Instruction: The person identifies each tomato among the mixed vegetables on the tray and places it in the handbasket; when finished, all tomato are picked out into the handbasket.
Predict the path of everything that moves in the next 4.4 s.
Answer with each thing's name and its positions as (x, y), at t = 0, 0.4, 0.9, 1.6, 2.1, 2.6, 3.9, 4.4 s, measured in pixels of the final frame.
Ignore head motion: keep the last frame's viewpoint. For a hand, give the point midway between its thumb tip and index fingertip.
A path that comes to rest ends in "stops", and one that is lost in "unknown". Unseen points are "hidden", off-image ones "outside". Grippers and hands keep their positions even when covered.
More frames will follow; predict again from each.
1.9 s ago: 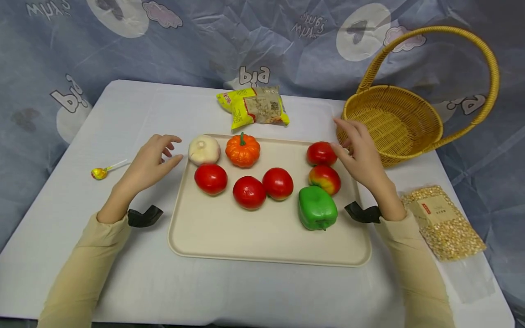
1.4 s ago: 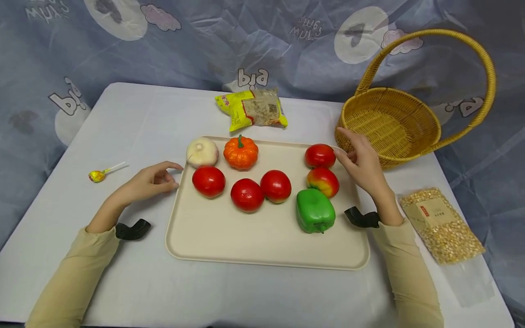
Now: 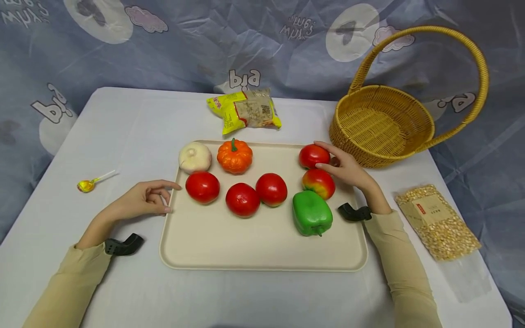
red tomato: (314, 157) (319, 151) (335, 134) (371, 114) (379, 115) (374, 124) (379, 122) (379, 122)
right hand: (323, 154) (327, 150) (345, 133) (380, 111) (389, 110) (381, 118) (401, 115) (397, 120)

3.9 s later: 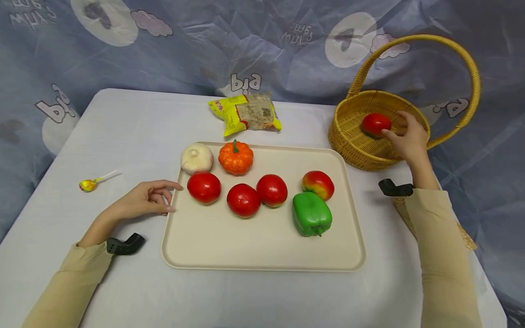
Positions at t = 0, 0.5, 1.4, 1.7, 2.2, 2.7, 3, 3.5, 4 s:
red and yellow tomato: (318, 185) (318, 185) (318, 185) (318, 185) (316, 182) (316, 182) (322, 174) (334, 157) (347, 143)
right hand: (398, 119) (394, 123) (353, 164) (341, 172) (323, 176) (319, 176) (326, 169) (339, 153) (352, 138)

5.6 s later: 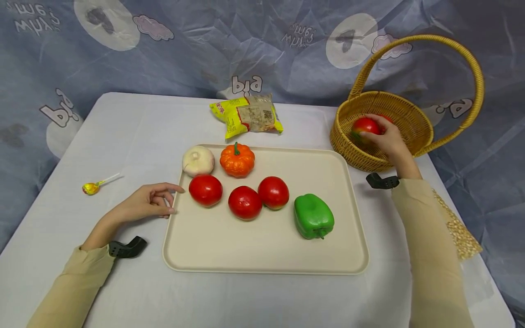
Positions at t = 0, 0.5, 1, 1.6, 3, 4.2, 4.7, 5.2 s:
right hand: (369, 121) (372, 120) (379, 117) (380, 123) (342, 136) (284, 177) (274, 190) (275, 190)

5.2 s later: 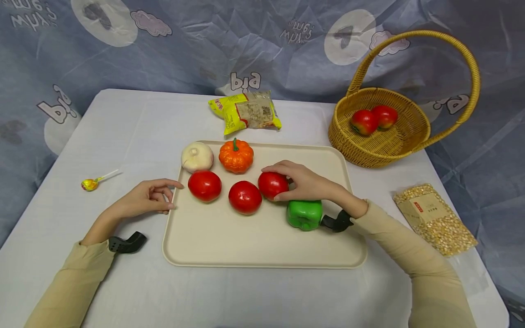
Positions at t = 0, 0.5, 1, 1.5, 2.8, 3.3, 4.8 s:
red tomato: (273, 185) (278, 175) (292, 158) (319, 138) (365, 124) (362, 123) (352, 119)
right hand: (274, 185) (281, 176) (296, 158) (323, 137) (372, 119) stops

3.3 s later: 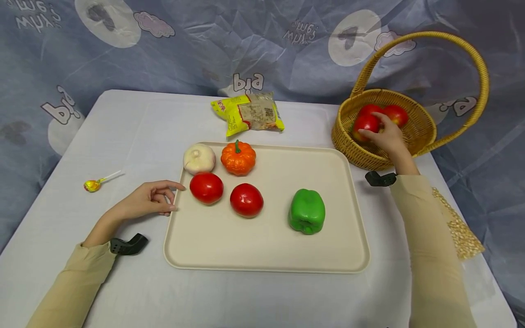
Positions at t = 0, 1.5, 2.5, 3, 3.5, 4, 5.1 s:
red tomato: (367, 126) (356, 122) stops
right hand: (374, 119) (374, 119) (344, 134) (306, 153) (275, 174) (250, 192) (249, 209)

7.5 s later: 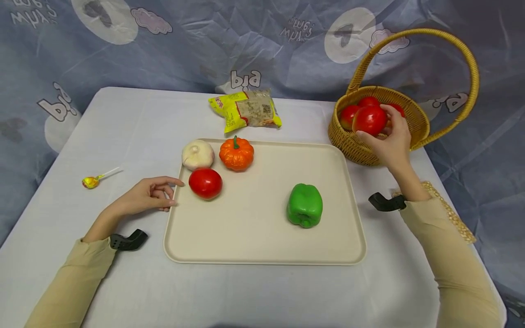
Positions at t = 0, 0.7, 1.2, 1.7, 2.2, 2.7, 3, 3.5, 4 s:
right hand: (376, 117) (384, 117) (383, 120) (384, 123) (383, 121) (381, 118) (372, 118) (345, 123) (302, 131)

